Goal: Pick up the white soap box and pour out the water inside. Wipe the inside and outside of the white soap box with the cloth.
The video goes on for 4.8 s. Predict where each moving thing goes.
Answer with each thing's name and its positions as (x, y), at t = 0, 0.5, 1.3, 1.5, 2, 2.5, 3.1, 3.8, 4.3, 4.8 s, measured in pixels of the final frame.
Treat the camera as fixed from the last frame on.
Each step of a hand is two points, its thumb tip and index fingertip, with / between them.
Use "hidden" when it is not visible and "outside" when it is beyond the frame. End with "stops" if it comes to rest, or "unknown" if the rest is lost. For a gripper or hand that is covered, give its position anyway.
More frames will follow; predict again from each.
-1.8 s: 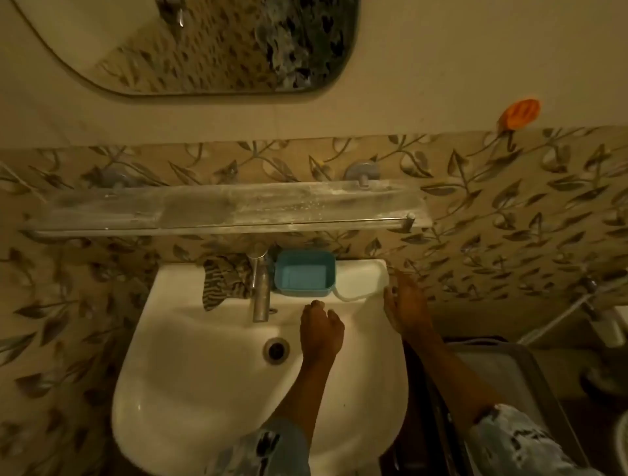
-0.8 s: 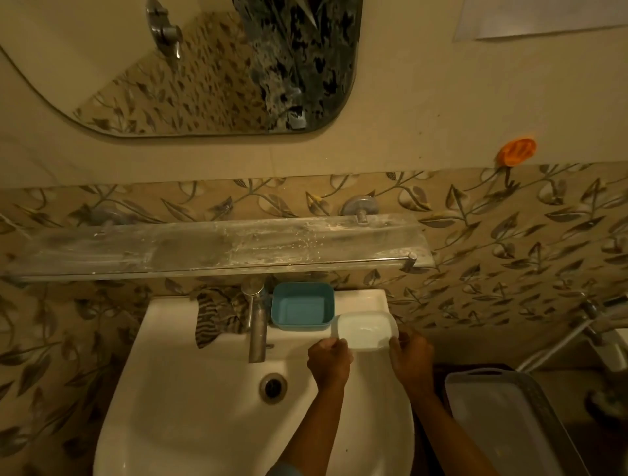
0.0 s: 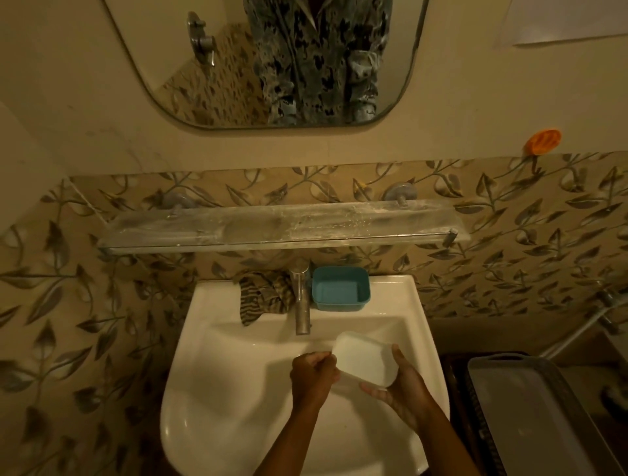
white soap box: (365, 360) (352, 361) (357, 354) (359, 351) (361, 341) (367, 332) (357, 333) (348, 353) (354, 356) (373, 380)
left hand: (332, 360)/(337, 357) (304, 365)/(308, 371) (271, 389)/(275, 386) (272, 390)/(276, 387) (271, 394)/(276, 390) (276, 396)/(280, 392) (279, 400)/(283, 396) (280, 401)/(283, 396) (275, 370)/(277, 365) (288, 303)/(287, 284)
right hand: (388, 349)/(375, 350) (378, 349)/(366, 343) (383, 341)/(374, 334) (383, 339)/(374, 333) (386, 327)/(378, 317) (388, 324)/(383, 308) (372, 330)/(365, 313) (357, 353)/(351, 338) (364, 355)/(359, 341) (392, 381)/(371, 372)

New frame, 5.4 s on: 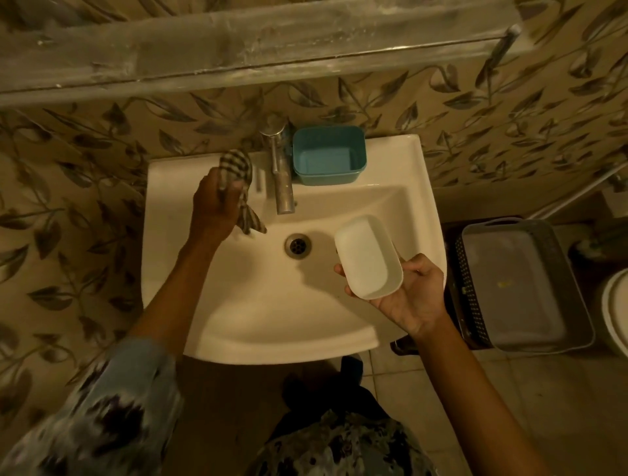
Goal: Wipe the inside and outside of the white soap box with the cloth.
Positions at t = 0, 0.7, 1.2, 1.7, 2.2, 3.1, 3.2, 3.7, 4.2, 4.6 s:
white soap box: (368, 257) (355, 269) (361, 277) (363, 280) (366, 293) (378, 286) (378, 287) (376, 282) (365, 296) (362, 283)
striped cloth: (238, 189) (321, 233) (350, 265) (366, 301) (352, 266) (359, 345) (361, 346) (364, 314) (320, 273) (339, 286)
left hand: (239, 182)/(232, 179) (321, 247)/(313, 214) (344, 284)/(349, 242) (341, 318)/(388, 297) (333, 292)/(361, 258) (376, 327)/(385, 327) (380, 331)/(393, 324) (361, 333)/(391, 312) (320, 301)/(336, 286) (337, 303)/(349, 278)
right hand: (394, 259)/(358, 237) (371, 254)/(345, 240) (369, 264)/(345, 251) (382, 262)/(345, 275) (380, 269)/(353, 265) (394, 276)/(386, 251) (394, 279)/(384, 253) (390, 269)/(380, 248) (370, 277)/(357, 259) (365, 260)/(354, 241)

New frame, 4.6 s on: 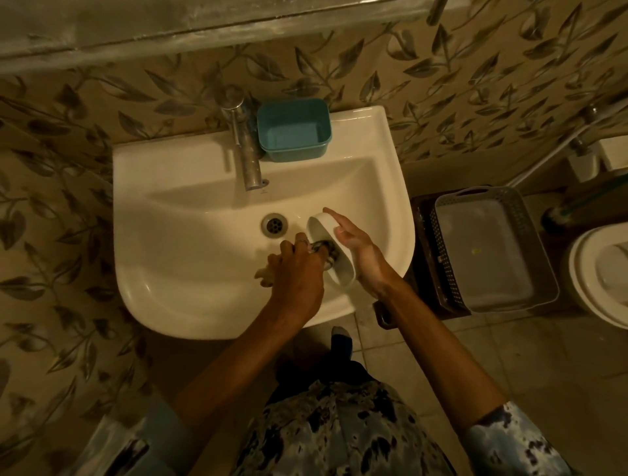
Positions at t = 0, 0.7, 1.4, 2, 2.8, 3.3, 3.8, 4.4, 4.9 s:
white soap box: (332, 250) (338, 219) (335, 226) (337, 223) (333, 216) (322, 234) (323, 233) (325, 238) (330, 261)
striped cloth: (312, 257) (338, 287) (295, 255) (338, 275) (325, 257) (319, 268) (330, 291) (322, 278) (307, 239)
left hand: (309, 272)/(321, 248) (357, 267)/(362, 253) (294, 264)/(319, 243) (347, 251)/(351, 226) (326, 271)/(332, 236) (310, 281)/(327, 254) (337, 279)/(342, 259) (305, 291)/(335, 254) (315, 249)/(315, 228)
right hand: (333, 228)/(323, 211) (348, 211)/(350, 179) (355, 194)/(324, 199) (351, 199)/(324, 200) (352, 179)/(324, 177) (373, 193)/(309, 199) (335, 204)/(313, 198) (338, 201)/(312, 195) (335, 227)/(303, 234)

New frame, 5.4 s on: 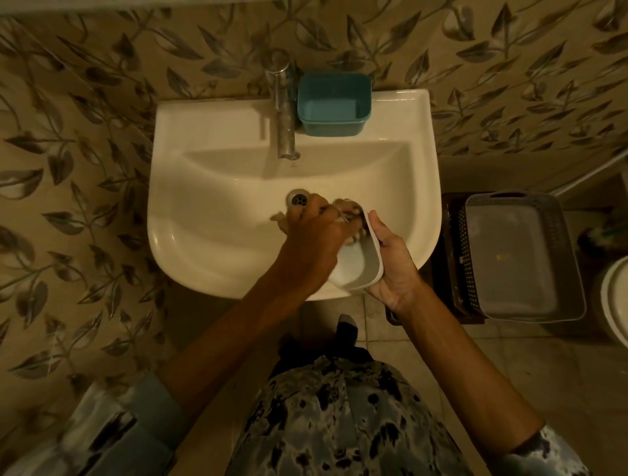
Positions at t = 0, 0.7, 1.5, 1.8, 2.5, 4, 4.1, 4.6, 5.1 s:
white soap box: (353, 249) (359, 230) (350, 250) (352, 227) (356, 174) (369, 195) (358, 219) (370, 198) (343, 217)
striped cloth: (336, 218) (347, 278) (321, 226) (344, 258) (344, 208) (348, 221) (327, 203) (348, 246) (309, 242)
left hand: (335, 237)/(360, 215) (357, 257)/(374, 250) (323, 252)/(337, 218) (337, 269)/(363, 251) (365, 237)/(352, 179) (356, 219)/(331, 180) (336, 199)/(312, 168) (353, 239)/(325, 210) (313, 224)/(293, 204)
right hand: (371, 213)/(336, 218) (384, 206)/(364, 191) (366, 215)/(343, 203) (373, 198)/(344, 198) (370, 155)/(351, 174) (380, 172)/(365, 172) (362, 188)/(351, 184) (384, 173)/(373, 169) (379, 219)/(364, 199)

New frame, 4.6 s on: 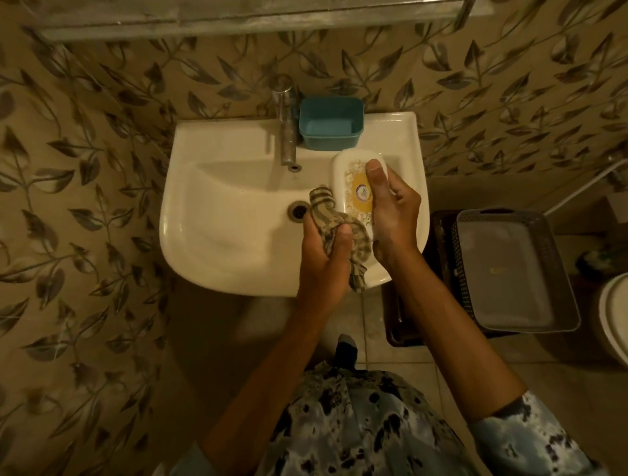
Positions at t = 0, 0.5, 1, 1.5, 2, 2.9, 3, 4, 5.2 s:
white soap box: (360, 192) (336, 207) (355, 247) (352, 246) (335, 222) (342, 234) (338, 243) (332, 257) (341, 227)
striped cloth: (339, 232) (305, 227) (309, 240) (310, 253) (314, 259) (317, 259) (302, 237) (294, 246) (285, 236)
left hand: (344, 224)/(320, 201) (309, 209)/(292, 194) (319, 216)/(324, 209) (317, 229)/(320, 224) (313, 238)/(301, 228) (324, 238)/(317, 229) (311, 215)/(306, 209) (307, 228)/(311, 225) (292, 234)/(277, 215)
right hand: (371, 168)/(363, 168) (366, 205)/(355, 193) (359, 223)/(356, 214) (350, 221)/(347, 215) (333, 203)/(341, 186) (339, 208)/(335, 188) (329, 215)/(321, 192) (327, 244)/(319, 230) (346, 215)/(343, 200)

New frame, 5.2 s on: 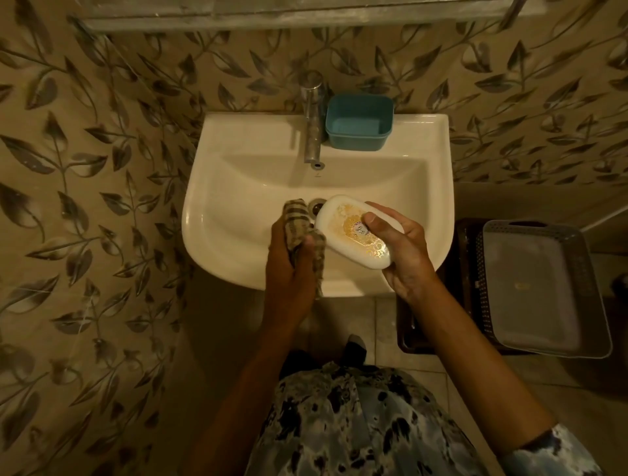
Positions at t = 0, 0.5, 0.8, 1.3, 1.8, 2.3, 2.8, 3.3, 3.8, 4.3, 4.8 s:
white soap box: (359, 231) (339, 227) (346, 220) (357, 221) (360, 237) (345, 222) (348, 216) (346, 219) (348, 222) (359, 203) (388, 194)
striped cloth: (302, 236) (351, 237) (367, 233) (344, 216) (354, 207) (360, 223) (361, 242) (364, 231) (322, 219) (352, 243) (261, 181)
left hand: (309, 234)/(295, 214) (367, 250)/(366, 217) (371, 256)/(381, 222) (338, 233)/(345, 203) (358, 218)/(351, 193) (361, 231)/(362, 200) (356, 256)/(366, 222) (362, 243)/(375, 204) (325, 225)/(318, 204) (347, 257)/(351, 218) (247, 165)/(249, 160)
right hand: (365, 219)/(364, 203) (388, 209)/(345, 215) (385, 222)/(359, 210) (385, 214)/(368, 198) (370, 223)/(352, 207) (365, 221)/(349, 209) (377, 212)/(364, 195) (374, 219)/(357, 206) (372, 216)/(364, 195) (381, 196)/(378, 181) (414, 188)/(410, 176)

